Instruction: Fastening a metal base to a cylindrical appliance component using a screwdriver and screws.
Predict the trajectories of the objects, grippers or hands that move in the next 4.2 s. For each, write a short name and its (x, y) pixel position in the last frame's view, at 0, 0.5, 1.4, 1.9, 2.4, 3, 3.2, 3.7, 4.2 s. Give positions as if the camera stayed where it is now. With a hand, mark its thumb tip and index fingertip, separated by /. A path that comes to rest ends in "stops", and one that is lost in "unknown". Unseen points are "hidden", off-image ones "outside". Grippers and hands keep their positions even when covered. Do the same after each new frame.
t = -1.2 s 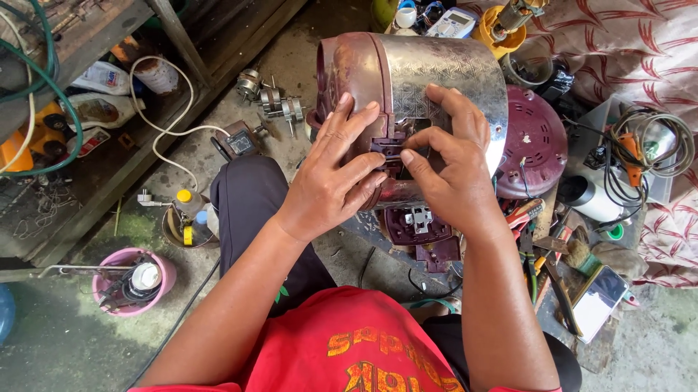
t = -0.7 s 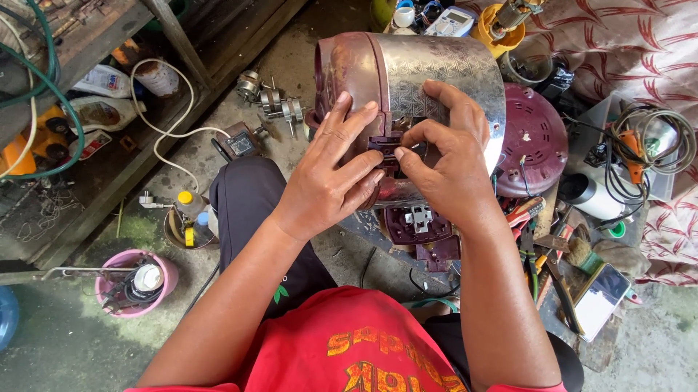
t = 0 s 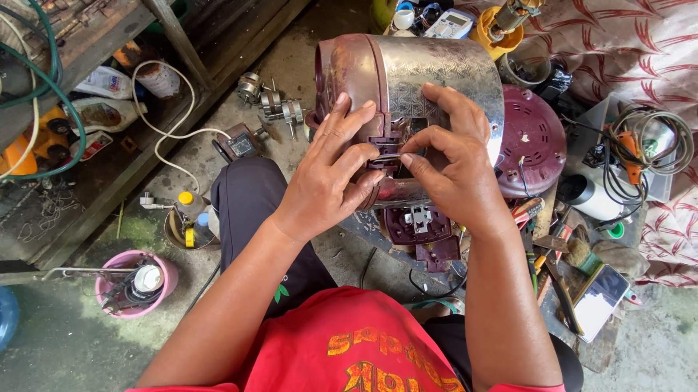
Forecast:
left hand: (381, 174)/(373, 160) (382, 175)/(373, 160) (379, 174)/(374, 158) (377, 172)/(374, 164) (380, 171)/(378, 161) (379, 174)/(378, 157) (379, 176)/(377, 162) (369, 166)/(368, 152) (374, 163)/(364, 119)

